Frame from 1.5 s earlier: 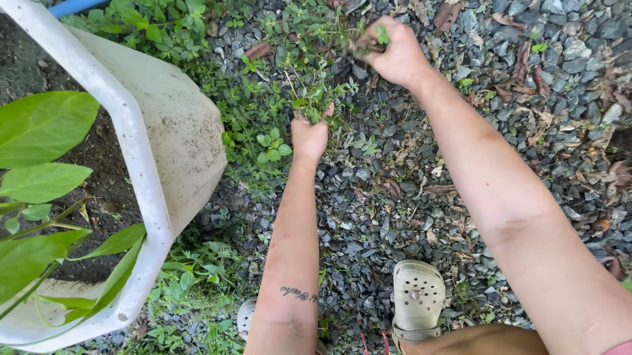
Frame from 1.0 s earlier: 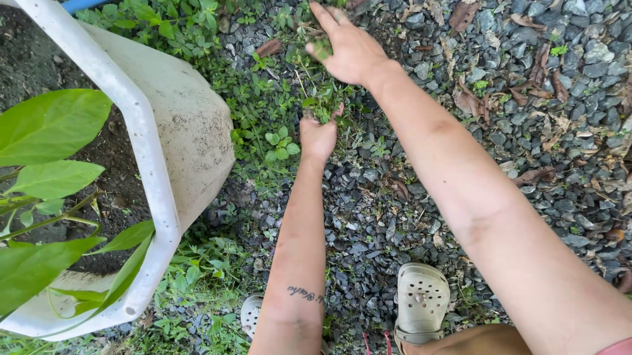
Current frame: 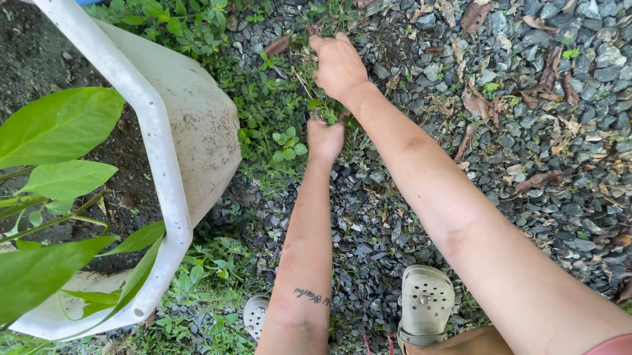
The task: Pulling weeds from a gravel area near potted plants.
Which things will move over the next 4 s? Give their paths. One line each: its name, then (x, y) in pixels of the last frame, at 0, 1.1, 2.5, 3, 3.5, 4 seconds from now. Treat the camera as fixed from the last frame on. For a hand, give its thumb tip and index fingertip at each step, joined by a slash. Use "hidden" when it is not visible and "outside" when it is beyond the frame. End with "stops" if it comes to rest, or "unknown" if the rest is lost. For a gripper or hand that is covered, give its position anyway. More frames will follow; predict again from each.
leafy weed sprig: (321, 44) (312, 61) (322, 41) (311, 24) (310, 25) (308, 31)
right hand: (322, 73)/(315, 50) (313, 64)/(315, 49) (318, 52)/(313, 43) (303, 66)/(294, 34) (302, 72)/(299, 44) (313, 70)/(302, 52)

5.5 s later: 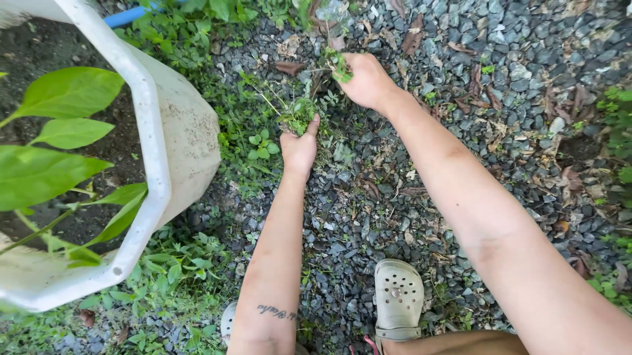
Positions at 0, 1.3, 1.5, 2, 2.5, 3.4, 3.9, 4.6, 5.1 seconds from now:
bunch of green weeds: (297, 112) (260, 111) (262, 116) (335, 83) (418, 114) (329, 70) (300, 73) (279, 76) (276, 68)
leafy weed sprig: (337, 65) (348, 75) (388, 98) (406, 156) hidden hidden hidden hidden hidden
left hand: (317, 119)/(312, 123) (289, 131)/(288, 117) (288, 137)/(274, 108) (346, 85)/(355, 72) (321, 68)/(404, 50) (322, 84)/(335, 51) (355, 109)/(332, 47) (295, 81)/(274, 35) (296, 73)/(264, 1)
right hand: (336, 73)/(340, 69) (333, 104)/(332, 70) (370, 131)/(368, 94) (357, 160)/(357, 131) (502, 65)/(457, 52) (359, 100)/(374, 54) (342, 146)/(346, 96) (372, 94)/(364, 24) (372, 64)/outside

